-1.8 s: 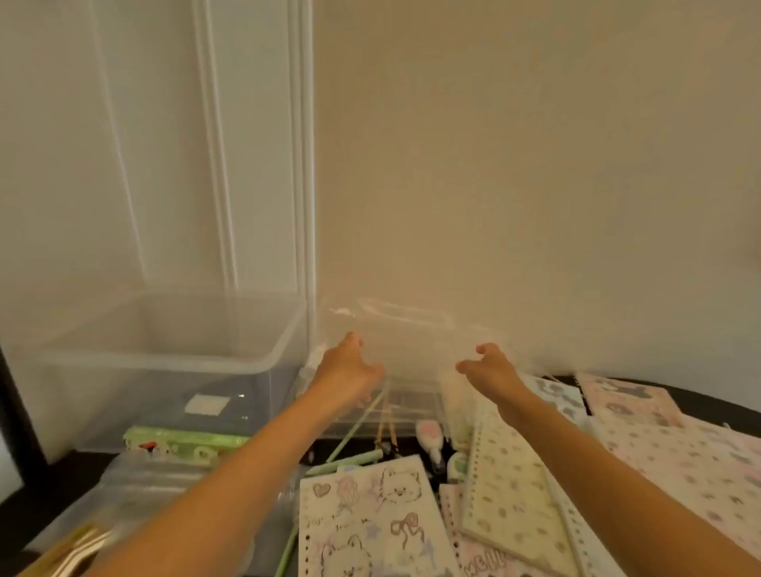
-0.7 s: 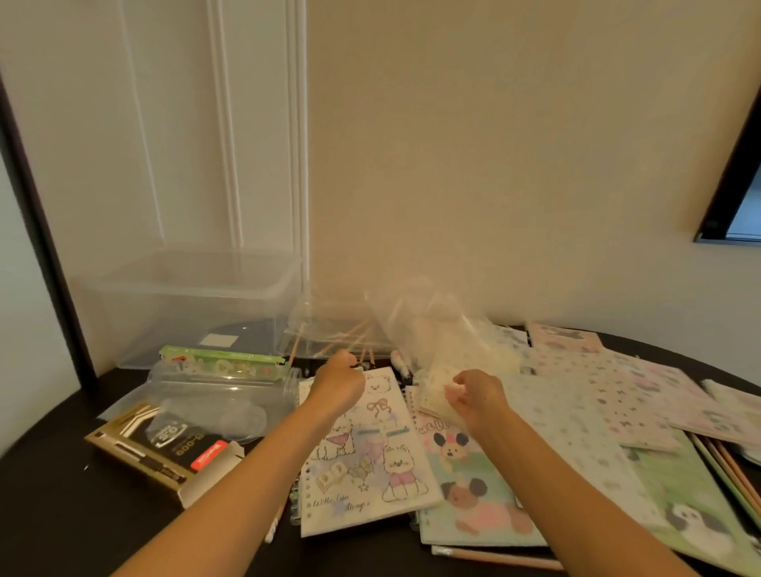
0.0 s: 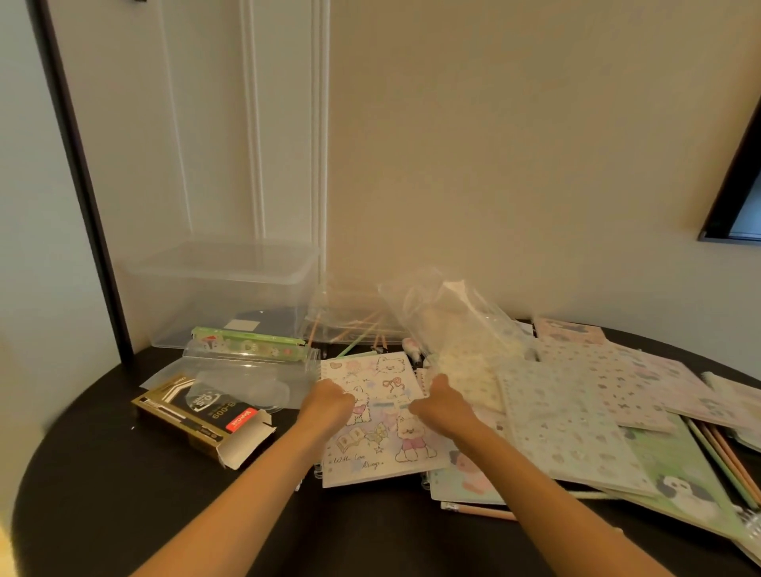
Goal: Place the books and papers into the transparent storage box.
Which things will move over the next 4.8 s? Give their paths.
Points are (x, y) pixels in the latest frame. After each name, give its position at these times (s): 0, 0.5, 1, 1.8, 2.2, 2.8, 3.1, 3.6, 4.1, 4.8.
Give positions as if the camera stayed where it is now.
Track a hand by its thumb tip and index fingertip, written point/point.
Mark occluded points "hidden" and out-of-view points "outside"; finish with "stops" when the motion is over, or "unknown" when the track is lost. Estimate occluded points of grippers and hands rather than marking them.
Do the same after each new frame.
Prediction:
clear plastic bag: (454, 324) (454, 324) (469, 320) (482, 318) (479, 308) (469, 310) (443, 312) (458, 309) (511, 341) (473, 350)
white cartoon cat notebook: (380, 416) (402, 361) (452, 305) (567, 332) (562, 390) (545, 377) (501, 375) (488, 351) (487, 339) (458, 326)
left hand: (344, 397)/(354, 403) (347, 360)/(349, 337) (390, 337)/(387, 324) (459, 340)/(447, 320) (455, 373)/(459, 356) (465, 344)/(474, 348) (470, 346)/(473, 354) (479, 347)/(484, 358) (519, 376)/(519, 380) (444, 340)/(428, 322)
right hand: (415, 402)/(429, 383) (424, 349)/(418, 342) (470, 326)/(473, 298) (623, 364)/(621, 354) (647, 409)/(633, 384) (620, 386)/(632, 366) (551, 390)/(547, 370) (544, 385)/(548, 354) (520, 382)/(506, 371) (460, 370)/(464, 347)

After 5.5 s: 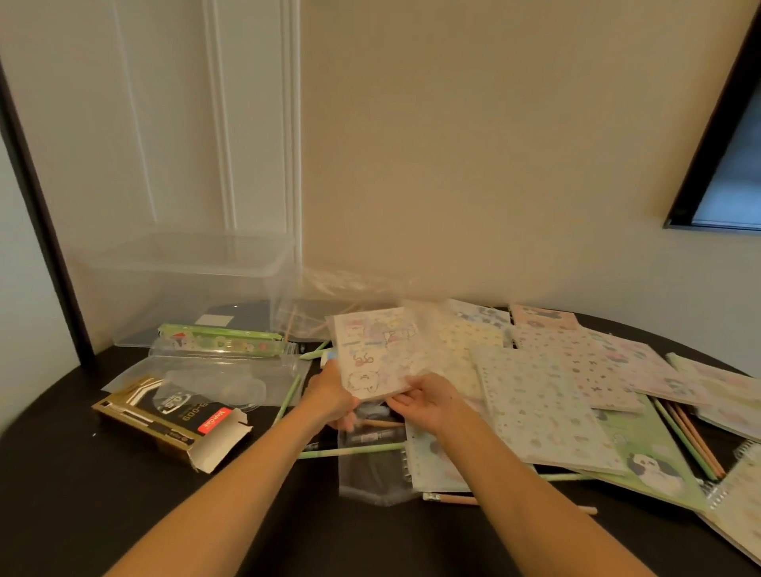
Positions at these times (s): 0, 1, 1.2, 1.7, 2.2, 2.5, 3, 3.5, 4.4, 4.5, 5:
clear plastic bag: (386, 363) (364, 354) (364, 354) (364, 354) (364, 354) (364, 354) (364, 354) (373, 334) (392, 336) (392, 336) (400, 338)
pink cartoon animal notebook: (644, 366) (644, 366) (644, 366) (640, 362) (687, 326) (658, 293) (499, 307) (475, 346) (482, 370) (482, 370) (414, 371)
left hand: (356, 396)/(347, 374) (581, 362)/(574, 350) (603, 371)/(592, 346) (635, 387)/(602, 347) (620, 375)/(581, 351) (639, 310)/(607, 310) (439, 299)/(452, 277) (384, 362)/(387, 328) (389, 374)/(386, 368) (392, 376)/(388, 370) (422, 389)/(407, 389)
right hand: (402, 386)/(394, 378) (684, 405)/(680, 403) (714, 392)/(710, 400) (675, 381)/(690, 389) (729, 357)/(726, 351) (689, 338)/(690, 336) (588, 327)/(586, 317) (551, 350)/(549, 329) (566, 372)/(561, 357) (568, 372)/(570, 359) (466, 399)/(451, 397)

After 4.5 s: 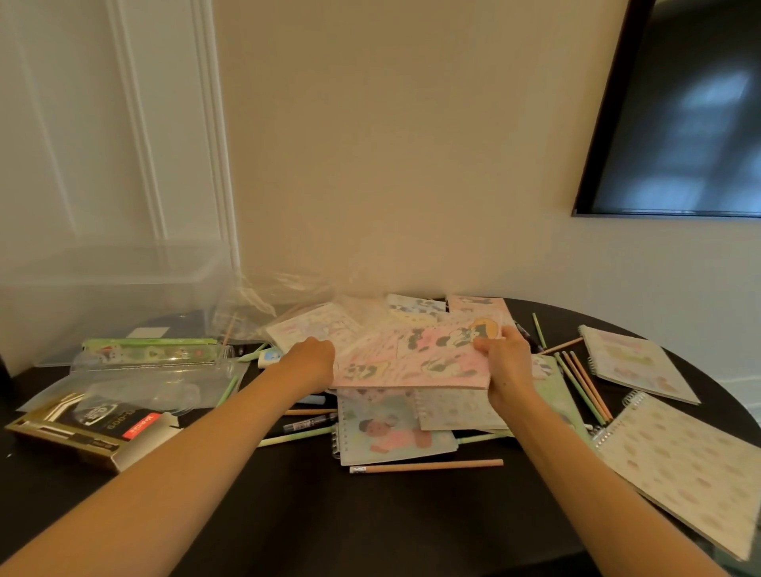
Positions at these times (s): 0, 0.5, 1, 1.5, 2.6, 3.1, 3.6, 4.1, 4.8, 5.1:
clear plastic bag: (333, 333) (340, 333) (341, 327) (330, 333) (285, 342) (285, 342) (285, 342) (285, 342) (285, 342) (337, 360)
pink cartoon animal notebook: (414, 355) (355, 363) (334, 337) (316, 339) (284, 340) stops
blue cartoon dog notebook: (416, 306) (416, 306) (416, 306) (416, 306) (416, 306) (419, 306) (418, 288) (433, 239) (387, 305) (437, 319)
left hand: (320, 365)/(318, 361) (348, 374)/(334, 376) (360, 349)/(361, 345) (362, 343)/(359, 348) (381, 281)/(385, 291) (394, 296)/(392, 298) (397, 274)/(384, 275) (410, 201)/(406, 201) (399, 233)/(405, 227) (344, 326)/(329, 311)
right hand: (474, 344)/(474, 332) (391, 379)/(379, 379) (384, 366)/(380, 351) (361, 369)/(357, 381) (447, 308)/(440, 310) (445, 303)/(443, 308) (447, 284)/(458, 272) (462, 230)/(472, 216) (435, 280)/(431, 260) (487, 338)/(486, 327)

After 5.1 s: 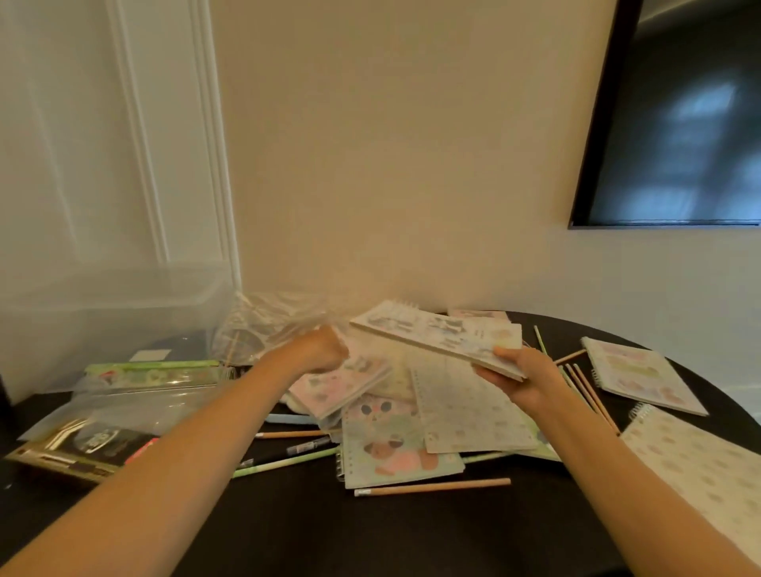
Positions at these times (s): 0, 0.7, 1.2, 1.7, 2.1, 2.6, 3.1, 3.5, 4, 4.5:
clear plastic bag: (339, 378) (325, 352) (321, 350) (328, 357) (328, 354) (339, 337) (345, 339) (337, 344) (338, 354) (315, 359)
blue cartoon dog notebook: (438, 335) (444, 382) (416, 374) (374, 385) (340, 360) (332, 338) (338, 339) (330, 344) (331, 350) (329, 356)
left hand: (345, 345)/(329, 330) (332, 383)/(330, 392) (335, 376)/(342, 388) (362, 378)/(360, 362) (372, 362)/(370, 351) (381, 325)/(388, 328) (375, 336)/(385, 331) (369, 339)/(380, 345) (371, 360)/(373, 376) (473, 364)/(484, 347)
right hand: (488, 354)/(487, 342) (501, 377)/(507, 361) (455, 379)/(461, 367) (411, 399)/(408, 381) (380, 381)/(377, 358) (375, 365)/(381, 348) (373, 362)/(378, 352) (354, 356)/(356, 353) (403, 392)/(398, 372) (556, 396)/(543, 376)

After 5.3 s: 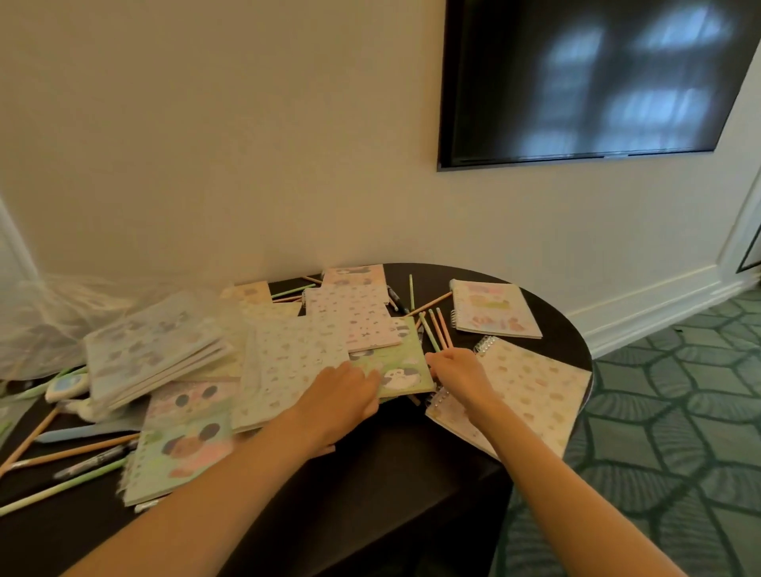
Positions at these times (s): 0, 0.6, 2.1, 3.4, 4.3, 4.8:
clear plastic bag: (160, 349) (160, 349) (160, 349) (172, 322) (185, 323) (176, 318)
green panda notebook: (398, 363) (390, 345) (250, 320) (226, 343) (122, 323) (115, 313)
left hand: (382, 385)/(382, 364) (382, 378)/(367, 351) (146, 281)/(172, 284) (95, 361)/(87, 369) (182, 301)/(183, 317) (190, 297)/(200, 300)
right hand: (430, 355)/(426, 373) (410, 341)/(400, 335) (320, 316)/(316, 298) (287, 331)/(301, 306) (188, 351)/(168, 337) (184, 342)/(170, 330)

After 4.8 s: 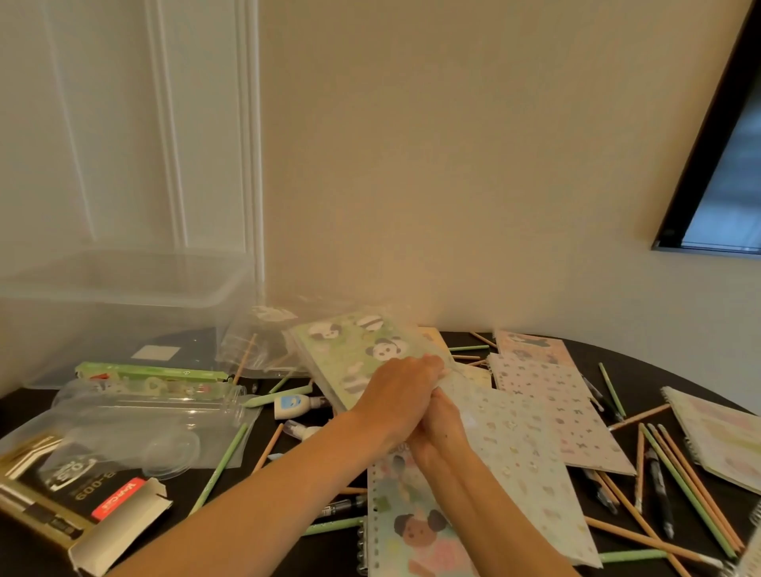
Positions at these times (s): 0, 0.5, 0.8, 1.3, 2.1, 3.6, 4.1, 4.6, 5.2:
clear plastic bag: (363, 351) (370, 363) (377, 378) (382, 385) (378, 384) (372, 366) (389, 310) (283, 250) (152, 244)
green panda notebook: (359, 353) (364, 363) (373, 373) (377, 379) (375, 376) (370, 361) (386, 304) (282, 249) (157, 254)
left hand: (439, 360)/(438, 362) (416, 388)/(413, 403) (395, 427)/(401, 413) (367, 477)/(368, 447) (325, 403)/(327, 440) (346, 375)/(369, 402) (358, 302)/(358, 307) (211, 230)/(199, 241) (103, 245)/(98, 254)
right hand: (406, 398)/(403, 384) (403, 407)/(386, 404) (478, 413)/(473, 390) (517, 428)/(461, 388) (450, 354)/(445, 386) (411, 363)/(434, 372) (443, 316)/(450, 315) (325, 226)/(336, 243) (210, 226)/(208, 229)

